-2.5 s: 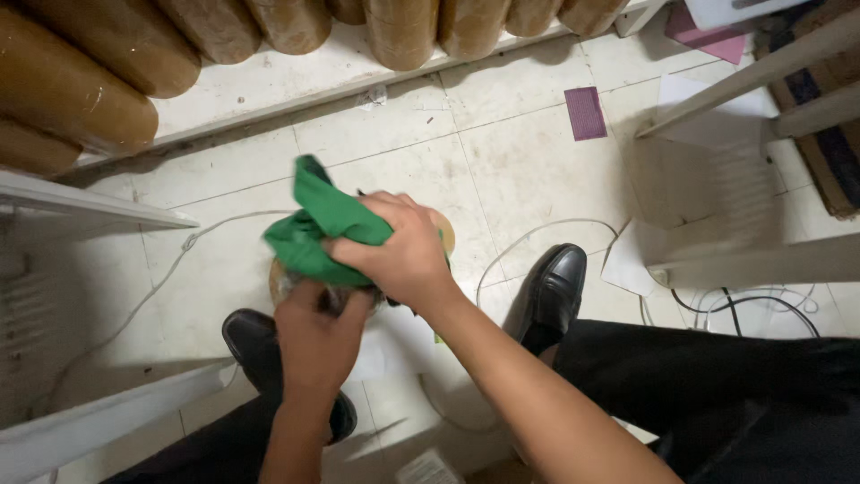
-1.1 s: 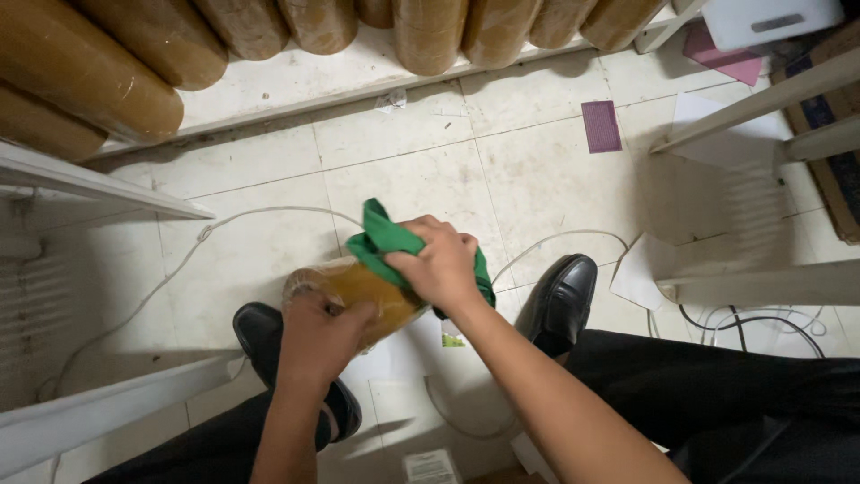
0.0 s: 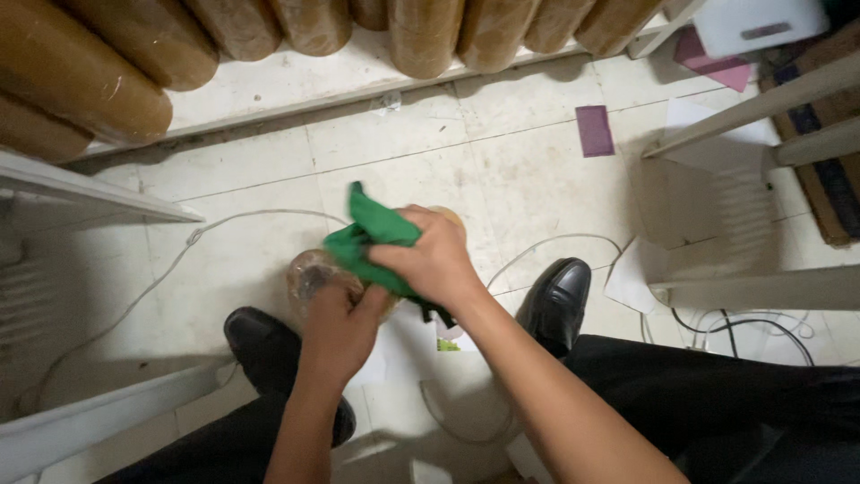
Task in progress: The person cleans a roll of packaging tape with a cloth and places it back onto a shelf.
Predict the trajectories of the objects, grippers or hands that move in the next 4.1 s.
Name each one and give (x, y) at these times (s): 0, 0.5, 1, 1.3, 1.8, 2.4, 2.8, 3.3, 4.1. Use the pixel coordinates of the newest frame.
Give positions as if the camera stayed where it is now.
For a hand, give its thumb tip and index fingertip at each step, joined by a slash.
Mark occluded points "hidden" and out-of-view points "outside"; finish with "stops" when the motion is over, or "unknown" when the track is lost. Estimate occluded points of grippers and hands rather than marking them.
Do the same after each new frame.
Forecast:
green cloth: (374, 242) (458, 247) (375, 231) (406, 229) (419, 246) (432, 247) (471, 261) (349, 238) (466, 250)
wrapped stack of brown tape rolls: (370, 266) (375, 269) (362, 268) (364, 267) (351, 268) (361, 264) (377, 270) (373, 262) (371, 272)
left hand: (387, 275)/(376, 316) (380, 258)/(390, 293) (381, 279)/(375, 304) (390, 290)/(383, 317) (392, 292)/(380, 297) (322, 277)/(331, 306) (375, 267)/(369, 292) (383, 299)/(344, 267) (369, 286)/(345, 325)
right hand: (372, 259)/(380, 235) (444, 241)/(456, 234) (348, 243)/(364, 188) (402, 243)/(406, 218) (416, 199)/(445, 167) (427, 242)/(439, 226) (450, 233)/(474, 235) (351, 293)/(367, 198) (454, 259)/(498, 244)

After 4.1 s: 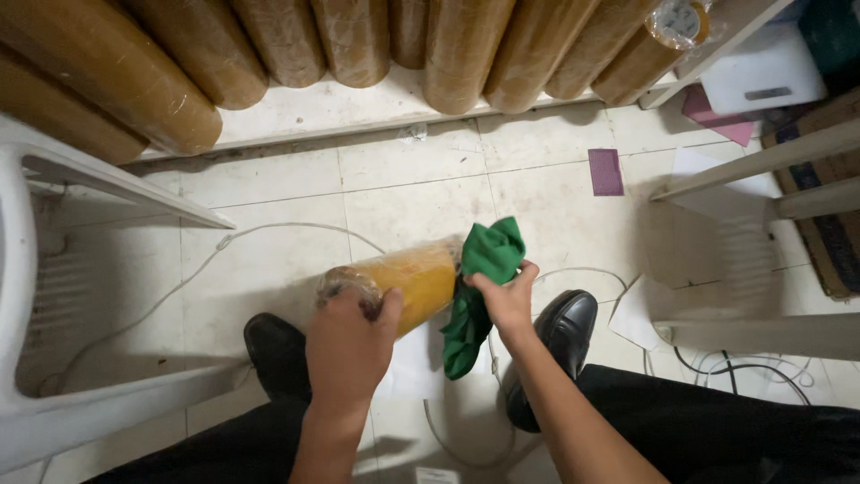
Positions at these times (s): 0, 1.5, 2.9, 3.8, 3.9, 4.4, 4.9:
green cloth: (484, 276) (384, 246) (472, 279) (450, 287) (465, 288) (426, 267) (483, 289)
wrapped stack of brown tape rolls: (399, 288) (370, 295) (390, 302) (380, 320) (390, 317) (389, 297) (405, 292)
left hand: (397, 300)/(370, 335) (404, 322)/(359, 308) (386, 300)/(376, 335) (366, 299)/(363, 347) (376, 298)/(370, 341) (414, 312)/(411, 329) (409, 317)/(386, 338)
right hand: (473, 283)/(513, 272) (404, 283)/(408, 231) (454, 271)/(475, 248) (440, 283)/(448, 260) (455, 282)/(461, 263) (420, 280)/(421, 238) (472, 273)/(474, 260)

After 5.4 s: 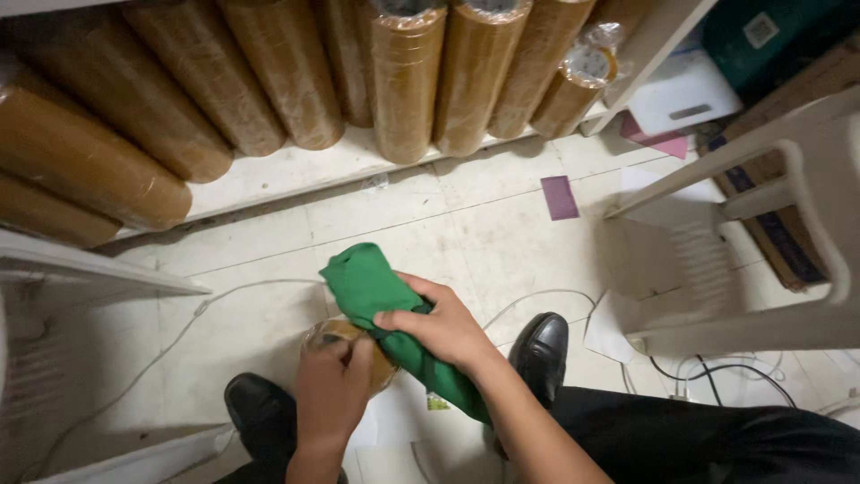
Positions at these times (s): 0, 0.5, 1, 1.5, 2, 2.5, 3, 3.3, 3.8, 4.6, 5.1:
green cloth: (387, 309) (457, 321) (393, 309) (443, 320) (412, 320) (468, 330) (409, 315) (430, 331) (439, 325) (412, 331) (481, 364)
wrapped stack of brown tape rolls: (365, 350) (378, 342) (378, 343) (373, 343) (374, 357) (390, 346) (364, 350) (370, 353) (376, 356) (378, 370) (391, 381)
left hand: (362, 347)/(356, 385) (370, 363)/(360, 393) (351, 334)/(358, 323) (355, 344)/(354, 357) (384, 345)/(390, 356) (387, 351)/(368, 358) (379, 361)/(366, 372) (372, 369)/(358, 379) (370, 349)/(356, 363) (387, 371)/(369, 384) (391, 373)/(369, 388)
right hand: (380, 327)/(375, 288) (445, 309)/(450, 295) (386, 324)/(391, 289) (434, 313)/(437, 298) (402, 321)/(399, 293) (458, 317)/(462, 305) (398, 314)/(403, 283) (417, 323)/(417, 310) (423, 312)/(422, 297) (406, 330)/(403, 313) (470, 353)/(480, 345)

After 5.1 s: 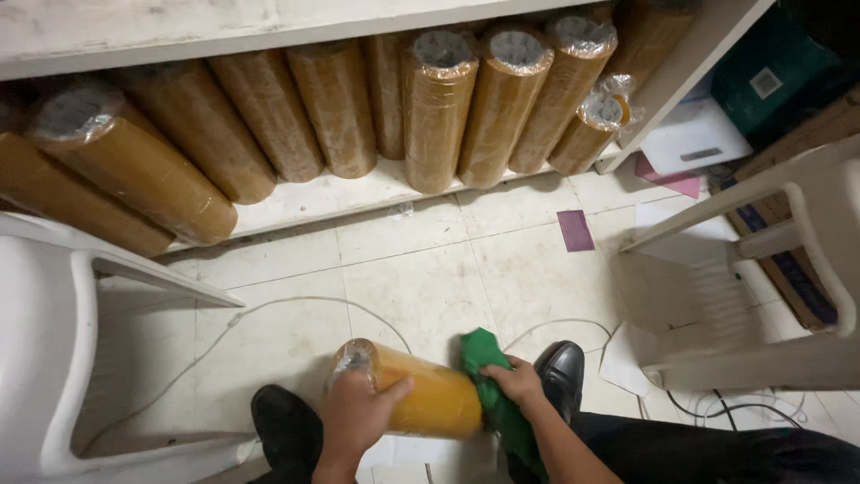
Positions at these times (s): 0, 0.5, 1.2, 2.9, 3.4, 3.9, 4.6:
green cloth: (494, 387) (416, 375) hidden hidden hidden hidden hidden
wrapped stack of brown tape rolls: (410, 393) (303, 347) hidden (568, 110) outside outside outside
left hand: (411, 384)/(388, 399) (312, 362)/(277, 379) unknown
right hand: (484, 374)/(494, 368) (419, 402)/(435, 364) (459, 401)/(442, 301) (577, 262)/(597, 191) unknown

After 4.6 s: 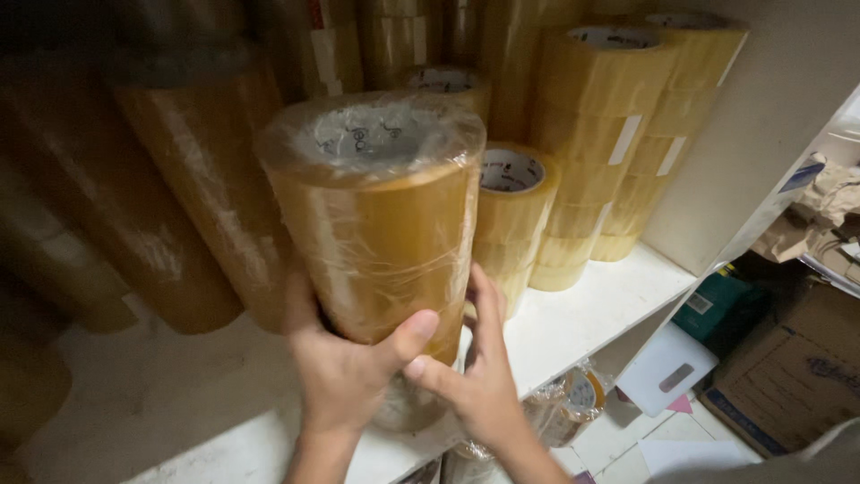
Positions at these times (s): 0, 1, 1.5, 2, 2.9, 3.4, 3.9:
wrapped stack of brown tape rolls: (383, 242) (405, 206) (429, 200) (432, 197) (436, 195) (418, 262) (416, 337)
left hand: (426, 323)/(330, 242) (452, 293)/(335, 246) (460, 311)/(344, 251) (448, 332)/(349, 265) (470, 320)/(351, 273) (445, 414)/(365, 344) outside
right hand: (416, 373)/(469, 268) (420, 355)/(460, 297) (429, 353)/(471, 296) (427, 351)/(466, 292) (464, 346)/(475, 301) (465, 353)/(466, 324) outside

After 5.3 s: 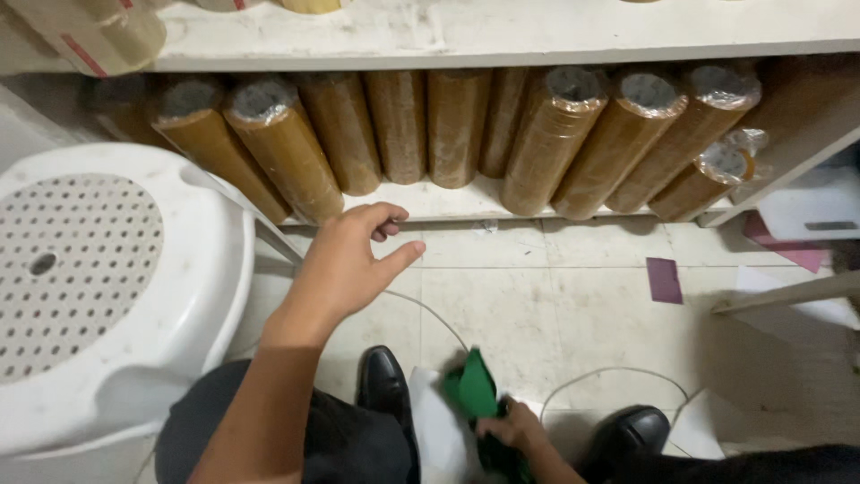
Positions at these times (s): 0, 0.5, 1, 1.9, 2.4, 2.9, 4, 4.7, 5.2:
green cloth: (478, 403) (505, 367) (525, 346) (573, 247) (573, 238) (575, 230) (594, 212) (547, 292) (522, 301)
wrapped stack of brown tape rolls: (551, 141) (551, 141) (551, 141) (563, 140) (531, 138) (514, 149) (486, 182) (472, 282) (464, 311)
left hand: (420, 254)/(408, 228) (506, 242)/(501, 205) (558, 167)/(568, 107) (587, 154)/(578, 127) (569, 154)/(548, 145) (543, 168)/(513, 171) (510, 183)/(477, 198) (504, 299)/(475, 296) (491, 313)/(474, 326)
right hand: (480, 438)/(495, 424) (500, 386)/(501, 362) (518, 360)/(508, 345) (578, 276)/(570, 257) (575, 255)/(566, 243) (570, 242)/(559, 232) (568, 224)/(567, 208) (521, 298)/(531, 283) (505, 324)/(516, 305)

